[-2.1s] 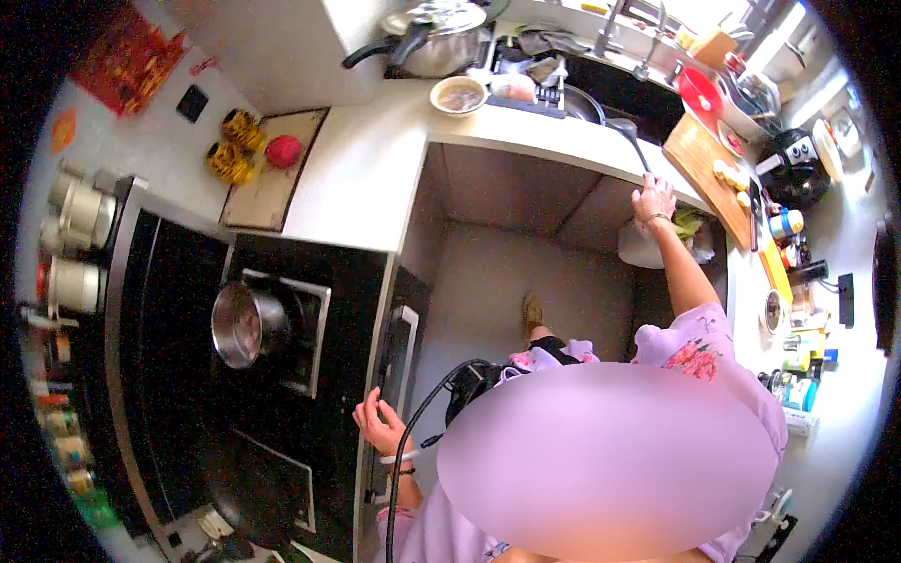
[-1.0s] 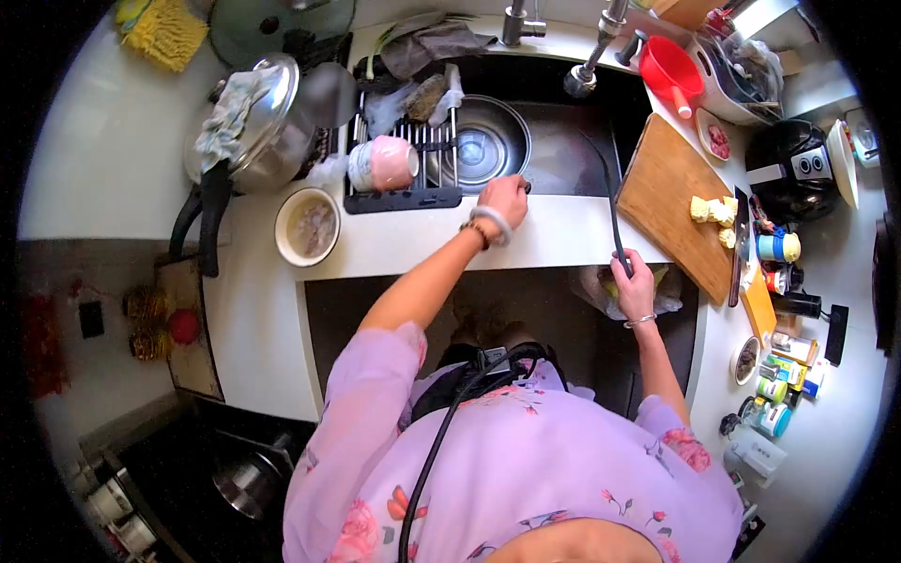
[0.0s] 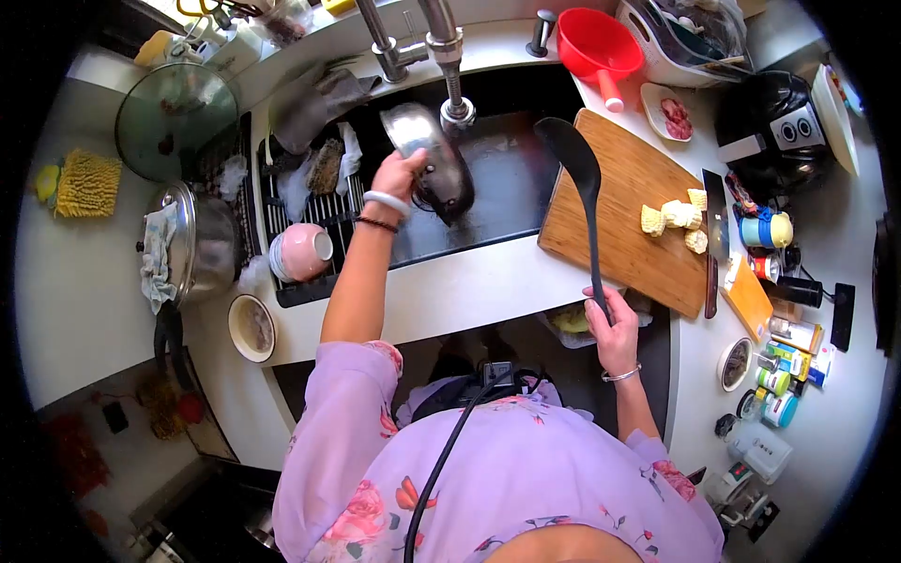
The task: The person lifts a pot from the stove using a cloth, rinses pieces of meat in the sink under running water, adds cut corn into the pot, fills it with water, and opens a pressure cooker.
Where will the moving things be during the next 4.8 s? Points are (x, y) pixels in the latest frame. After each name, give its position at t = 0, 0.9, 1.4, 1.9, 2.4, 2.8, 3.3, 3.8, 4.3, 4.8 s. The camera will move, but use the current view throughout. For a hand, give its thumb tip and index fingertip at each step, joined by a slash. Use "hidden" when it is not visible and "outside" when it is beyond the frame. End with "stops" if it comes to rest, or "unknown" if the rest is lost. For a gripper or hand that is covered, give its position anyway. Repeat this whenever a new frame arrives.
black spatula: (590, 204) (601, 216) (614, 208) (588, 206) (570, 254) (570, 254) hidden hidden hidden hidden
wide shallow steel pan: (427, 159) (479, 175) (478, 172) (471, 177) stops
white and blue patterned cloth: (159, 256) (159, 256) (159, 256) (159, 256) (159, 256) (159, 256) (159, 256) (159, 256) (161, 264) (237, 443)
grey rag: (327, 106) (327, 106) (327, 106) (327, 106) (327, 106) (327, 106) (302, 116) (283, 102) (220, 171) hidden
left hand: (424, 147)/(430, 144) (527, 216)/(519, 207) (544, 186)/(524, 181) (413, 325)/(413, 322) (387, 431)/(387, 428) (366, 476)/(367, 475) (428, 488)/(432, 488) (416, 471)/(417, 472) (405, 464)/(411, 464) (333, 514)/(320, 516)
right hand: (591, 304)/(589, 294) (607, 293)/(612, 280) (627, 275)/(632, 259) (624, 262)/(629, 246) (545, 281)/(548, 259) (339, 244)/(337, 233) (317, 114)/(318, 99) (298, 93)/(306, 67) (149, 271)/(145, 242) (228, 473)/(213, 465)

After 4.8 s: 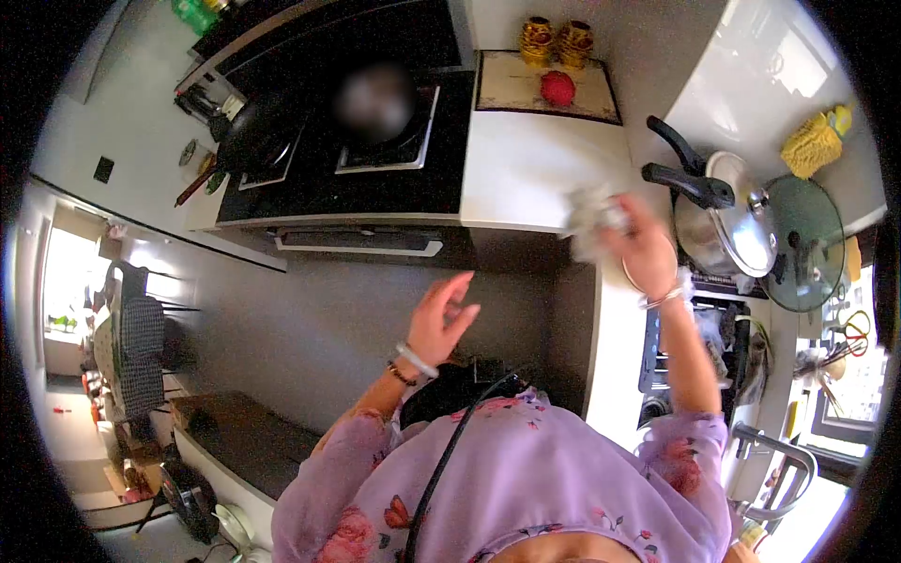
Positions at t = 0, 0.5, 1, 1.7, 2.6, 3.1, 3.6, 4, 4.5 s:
small steel pot: (374, 104) (374, 104) (374, 104) (374, 104) (379, 101) (380, 103) (393, 99) (477, 176) (641, 447)
white and blue patterned cloth: (594, 221) (384, 241) (372, 193) (388, 132) (388, 134) (390, 136) (416, 132) (474, 231) (608, 472)
bunch of meat pieces: hidden hidden (370, 107) (370, 107) (367, 104) (370, 105) (384, 101) (463, 180) (630, 450)
left hand: (478, 309)/(469, 279) (346, 244)/(351, 241) (322, 198)/(327, 192) (337, 124)/(334, 126) (339, 113)/(341, 117) (348, 112)/(345, 118) (356, 111)/(355, 111) (426, 164)/(426, 163) (611, 421)/(608, 421)
right hand: (604, 228)/(614, 205) (386, 234)/(384, 226) (383, 174)/(390, 167) (422, 97)/(424, 97) (408, 93)/(417, 95) (408, 92)/(415, 99) (414, 94)/(429, 102) (506, 200)/(518, 214) (655, 481)/(649, 487)

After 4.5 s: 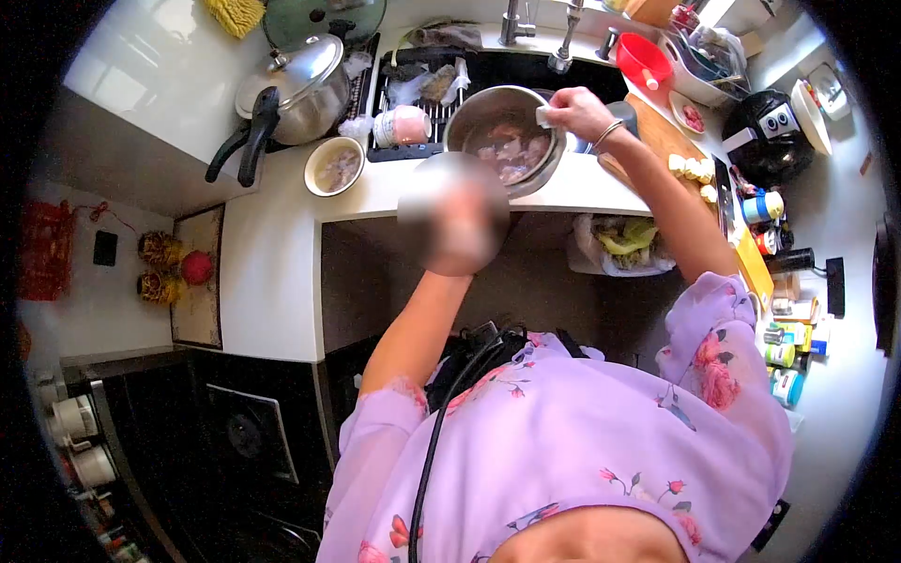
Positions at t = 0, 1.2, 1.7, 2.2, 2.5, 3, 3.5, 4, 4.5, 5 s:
small steel pot: (504, 139) (524, 99) (519, 96) (512, 92) (509, 91) (502, 89) (498, 87) (496, 87) (516, 102) (571, 101)
white and blue patterned cloth: (543, 169) (510, 127) (507, 124) (530, 109) (529, 102) (521, 100) (514, 98) (510, 102) (488, 120) (565, 115)
bunch of meat pieces: (507, 151) (534, 98) (525, 96) (518, 98) (514, 97) (505, 90) (504, 93) stops
left hand: (474, 181)/(475, 184) (506, 127)/(506, 125) (504, 124)/(504, 121) (501, 123)/(500, 121) (501, 122)/(502, 120) (500, 119)/(503, 116) (498, 115)/(499, 113) (498, 116)/(497, 111) (489, 123)/(489, 120) (550, 124)/(553, 120)
right hand: (541, 114)/(552, 119) (541, 72)/(548, 73) (531, 67)/(538, 69) (518, 64)/(524, 66) (507, 60)/(516, 61) (492, 57)/(496, 57) (480, 57)/(485, 58) (475, 59)/(479, 61) (534, 76)/(540, 80) (536, 67)/(540, 72)

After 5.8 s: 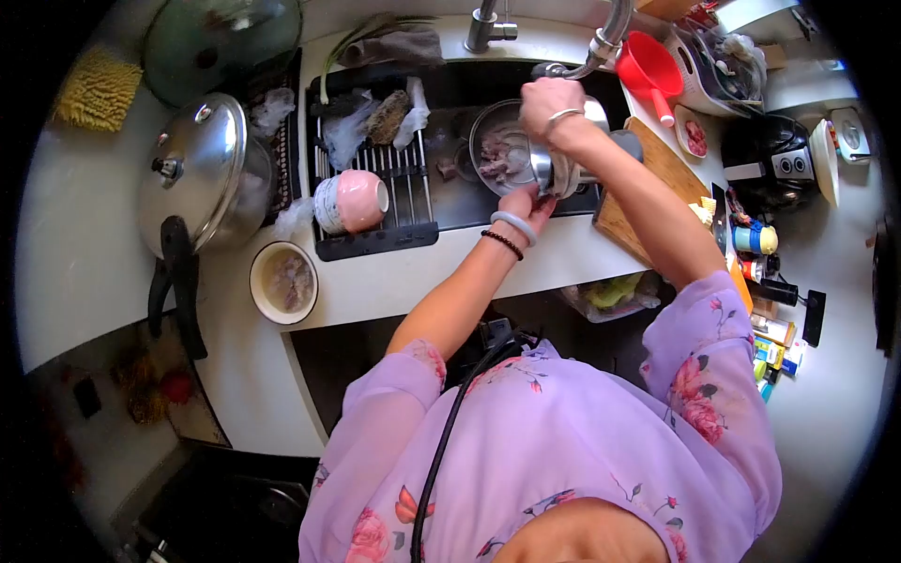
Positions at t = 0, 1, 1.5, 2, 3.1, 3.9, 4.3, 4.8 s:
black spatula: (628, 148) (628, 148) (628, 148) (628, 148) (628, 148) (628, 148) (628, 148) (645, 179)
small steel pot: (566, 148) (351, 98) (350, 96) (350, 100) (359, 120) stops
white and blue patterned cloth: (566, 176) (399, 144) (372, 161) (368, 166) (372, 228) (228, 349) (237, 332) (237, 332)
single meat chunk: (448, 167) (448, 167) (448, 167) (444, 150) hidden hidden hidden hidden
left hand: (535, 181)/(540, 181) (325, 134)/(319, 135) (317, 126)/(301, 130) (314, 131)/(297, 136) (347, 199)/(337, 191) (229, 344)/(212, 342) (420, 227)/(415, 220) (477, 134)/(467, 114)
right hand: (531, 105)/(537, 107) (462, 144)/(460, 143) (480, 173)/(482, 165) (440, 164)/(440, 158) (537, 36)/(525, 14) (580, 74)/(569, 63) (578, 113)/(574, 113) (653, 227)/(659, 215)

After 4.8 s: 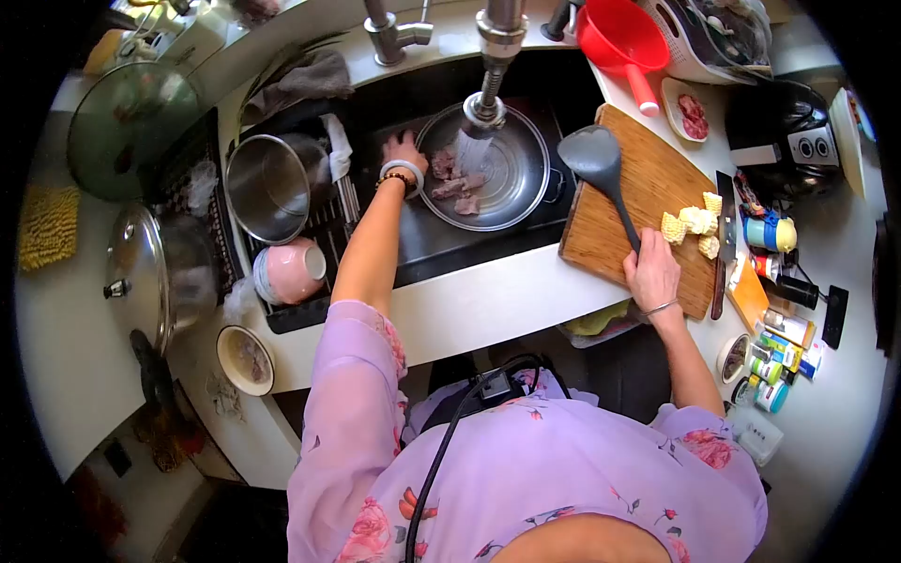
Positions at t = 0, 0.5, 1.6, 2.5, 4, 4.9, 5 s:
black spatula: (618, 201) (504, 177) (516, 160) (524, 144) (495, 186) (528, 168) (546, 165)
wide shallow steel pan: (483, 166) (484, 174) (479, 170) (460, 163) (399, 171) (407, 165) (417, 168)
bunch of meat pieces: (456, 180) (469, 195) (497, 179) (497, 173) (407, 186) (431, 177) (445, 177)
left hand: (419, 156)/(406, 133) (422, 161)/(413, 168) (425, 183)/(418, 184) (408, 200)/(406, 199) (330, 170)/(315, 172) (344, 182)/(333, 179) (354, 187)/(343, 185)
right hand: (636, 254)/(644, 238) (527, 179)/(529, 179) (547, 166)/(550, 165) (568, 165)/(569, 163) (542, 199)/(542, 200) (578, 183)/(577, 182) (595, 182)/(592, 178)

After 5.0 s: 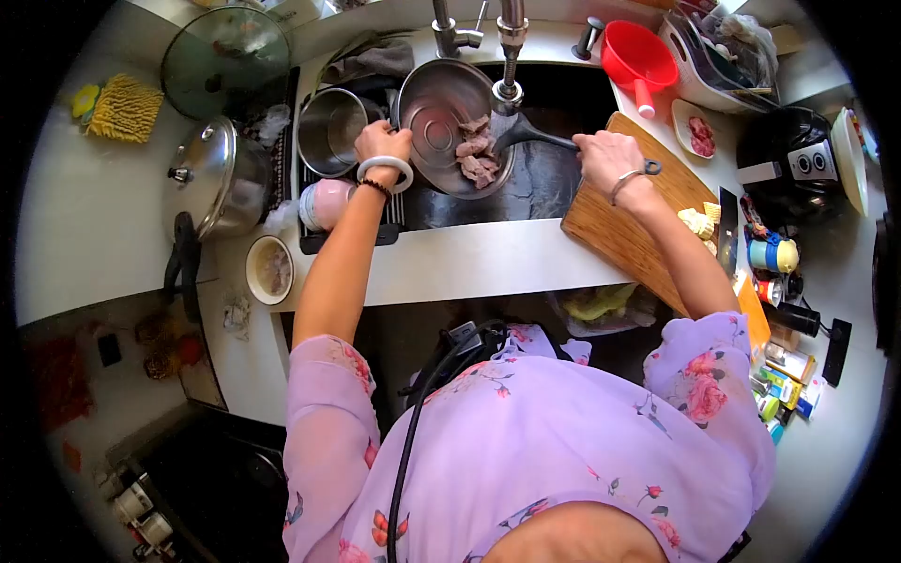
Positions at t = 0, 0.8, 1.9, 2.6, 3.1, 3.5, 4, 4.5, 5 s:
black spatula: (552, 139) (581, 138) (550, 111) (533, 156) (549, 115) (557, 156) (557, 156) (545, 151) (606, 198)
wide shallow steel pan: (453, 129) (487, 133) (487, 128) (485, 129) (479, 129) (471, 131) (470, 130) (473, 130) (473, 144)
bunch of meat pieces: (476, 152) (521, 148) (510, 146) (498, 163) (501, 149) (494, 153) (492, 146) (493, 147) (490, 154)
left hand: (404, 133)/(395, 133) (435, 159)/(431, 160) (436, 153)/(429, 147) (434, 156)/(430, 152) (433, 158)/(431, 161) (426, 164)/(424, 170) (427, 167)/(423, 171) (428, 161)/(424, 166) (431, 170)/(424, 167)
right hand: (587, 153)/(587, 152) (626, 159)/(627, 156) (581, 129)/(586, 129) (582, 168)/(585, 171) (579, 125)/(585, 124) (590, 155)/(583, 154) (473, 23)/(458, 9) (577, 176)/(578, 171) (637, 242)/(644, 221)

